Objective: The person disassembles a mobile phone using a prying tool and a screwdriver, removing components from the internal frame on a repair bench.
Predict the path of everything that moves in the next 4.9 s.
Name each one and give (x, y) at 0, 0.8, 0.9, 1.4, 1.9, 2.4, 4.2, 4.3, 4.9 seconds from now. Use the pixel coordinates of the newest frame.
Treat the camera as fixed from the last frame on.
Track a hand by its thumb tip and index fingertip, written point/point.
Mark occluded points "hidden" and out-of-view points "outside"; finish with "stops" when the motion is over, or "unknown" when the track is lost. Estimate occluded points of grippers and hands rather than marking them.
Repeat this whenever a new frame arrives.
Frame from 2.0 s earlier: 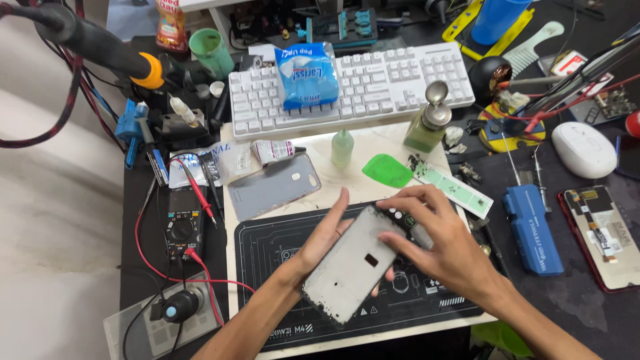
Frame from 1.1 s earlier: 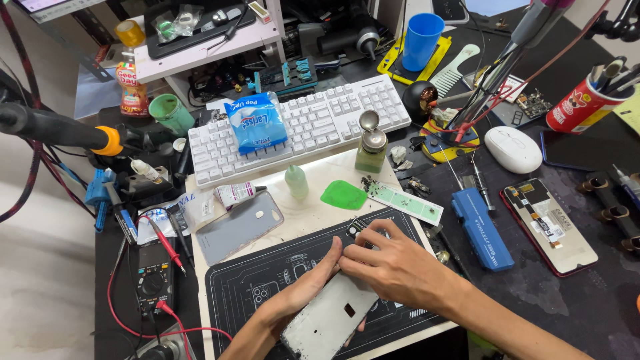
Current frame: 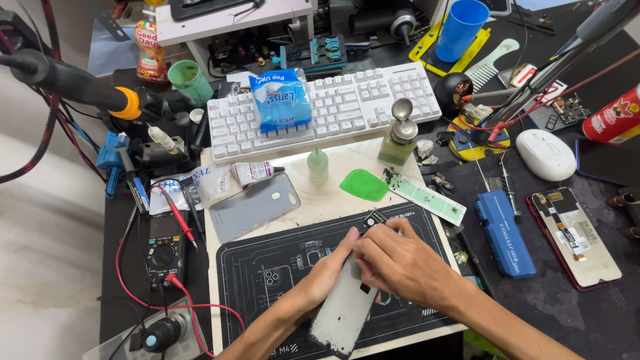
phone body with exposed grey inner frame: (347, 300) (342, 273) (342, 271) (338, 266) (342, 273) (379, 272) (377, 267) (351, 282) (332, 247)
left hand: (351, 231)/(374, 271) (327, 206)/(374, 222) (326, 207)/(372, 220) (319, 204)/(363, 213) (330, 215)/(376, 220) (379, 219)/(420, 237) (367, 219)/(398, 227) (346, 249)/(358, 249) (317, 256)/(316, 229)
right hand: (362, 266)/(359, 249) (451, 212)/(461, 207) (461, 213)/(470, 207) (451, 226)/(471, 228) (438, 211)/(442, 203) (462, 221)/(458, 204) unknown

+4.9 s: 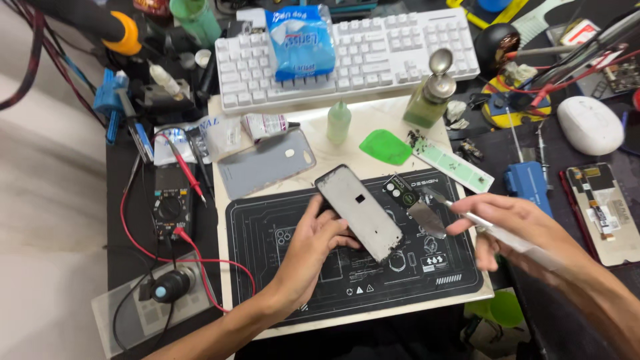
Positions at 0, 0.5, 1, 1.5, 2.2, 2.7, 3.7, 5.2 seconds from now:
phone body with exposed grey inner frame: (359, 213) (358, 212) (363, 223) (367, 227) (368, 234) (369, 233) (369, 228) (364, 236)
silver precision knife: (498, 233) (466, 277) (476, 291) (468, 280) (464, 286) (465, 283) (474, 280) (461, 283)
left hand: (343, 220)/(341, 193) (344, 242)/(361, 216) (373, 254)/(391, 230) (376, 261)/(399, 234) (369, 250)/(389, 226) (365, 248)/(388, 227) (359, 240)/(392, 221) (368, 256)/(386, 229)
right hand: (480, 211)/(454, 209) (446, 267)/(444, 247) (446, 279)/(450, 264) (440, 265)/(444, 256) (436, 271)/(440, 263) (436, 270)/(441, 262) (444, 262)/(447, 253) (430, 270)/(439, 263)

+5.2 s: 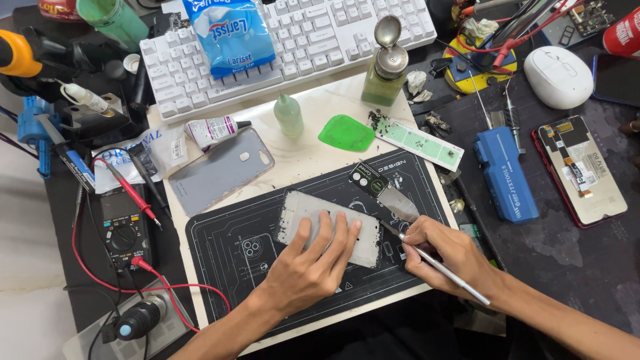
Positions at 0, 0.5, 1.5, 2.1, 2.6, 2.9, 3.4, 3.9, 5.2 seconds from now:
phone body with exposed grey inner frame: (330, 230) (327, 224) (327, 225) (327, 225) (325, 220) (325, 220) (326, 218) (326, 219) (311, 215)
silver precision knife: (436, 263) (427, 269) (429, 267) (425, 267) (432, 261) (437, 270) (436, 273) (432, 273) (417, 255)
left hand: (338, 250)/(352, 220) (336, 246)/(353, 218) (337, 246)/(354, 218) (337, 245)/(353, 217) (329, 241)/(353, 217) (330, 240)/(352, 222) (330, 239)/(351, 221) (329, 237)/(350, 221) (308, 234)/(335, 213)
right hand: (404, 253)/(412, 245) (402, 260)/(408, 248) (400, 258)/(406, 246) (398, 256)/(404, 244) (403, 254)/(407, 242) (408, 262)/(414, 252) (405, 264)/(414, 254) (402, 262)/(408, 251) (385, 247)/(390, 237)

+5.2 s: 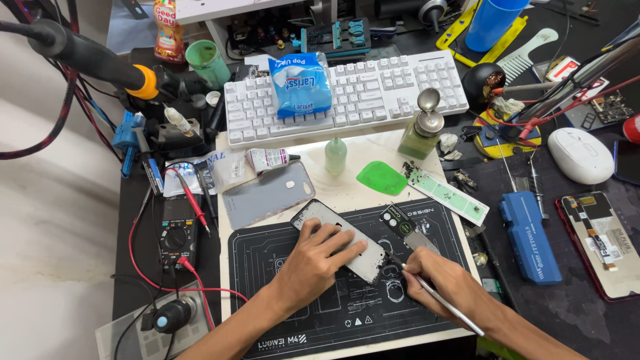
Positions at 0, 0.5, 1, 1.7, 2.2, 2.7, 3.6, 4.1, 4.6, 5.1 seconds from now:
silver precision knife: (435, 295) (431, 294) (433, 287) (432, 289) (435, 292) (433, 292) (432, 294) (431, 281) (433, 300) (427, 295)
left hand: (334, 259)/(362, 242) (333, 259)/(362, 243) (334, 257)/(361, 242) (335, 256)/(361, 240) (337, 258)/(361, 241) (348, 261)/(363, 241) (346, 262)/(360, 242) (342, 257)/(358, 241) (351, 266)/(361, 244) (344, 258)/(360, 242)
right hand: (405, 283)/(411, 274) (406, 286)/(412, 275) (407, 279)/(414, 270) (403, 281)/(407, 268) (406, 280)/(413, 273) (402, 280)/(410, 271) (402, 282)/(410, 273) (401, 273)/(404, 260) (402, 282)/(408, 272) (402, 284)/(404, 267)

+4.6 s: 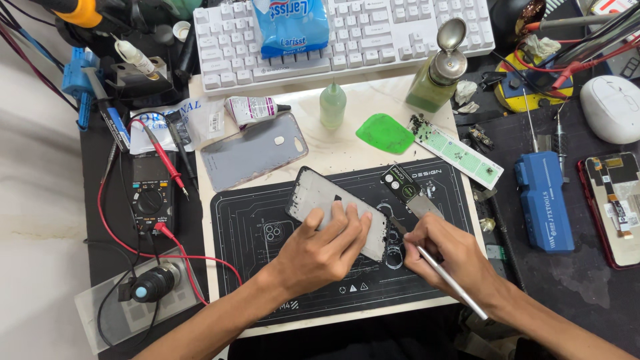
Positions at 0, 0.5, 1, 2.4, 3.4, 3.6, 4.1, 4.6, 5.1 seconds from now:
silver precision knife: (438, 269) (434, 266) (440, 260) (439, 259) (438, 268) (436, 266) (436, 260) (446, 257) (443, 262)
left hand: (351, 235)/(364, 212) (344, 226)/(361, 209) (334, 219)/(362, 209) (342, 222)/(360, 208) (350, 233)/(364, 210) (346, 231)/(361, 210) (334, 221)/(362, 209) (348, 230)/(364, 209) (354, 231)/(367, 210)

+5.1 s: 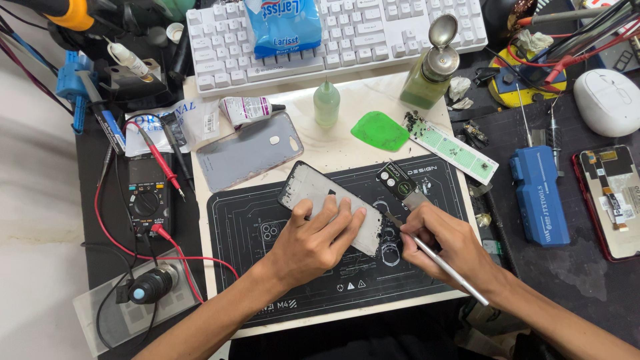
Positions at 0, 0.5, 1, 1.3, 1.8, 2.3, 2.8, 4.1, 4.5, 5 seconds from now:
silver precision knife: (436, 259) (435, 261) (437, 256) (438, 261) (436, 264) (428, 275) (431, 264) (433, 255) (437, 260) (432, 262)
left hand: (348, 230)/(360, 208) (327, 219)/(355, 209) (328, 219)/(357, 208) (333, 223)/(356, 208) (349, 238)/(360, 213) (351, 244)/(358, 214) (340, 226)/(357, 209) (327, 218)/(356, 208) stops

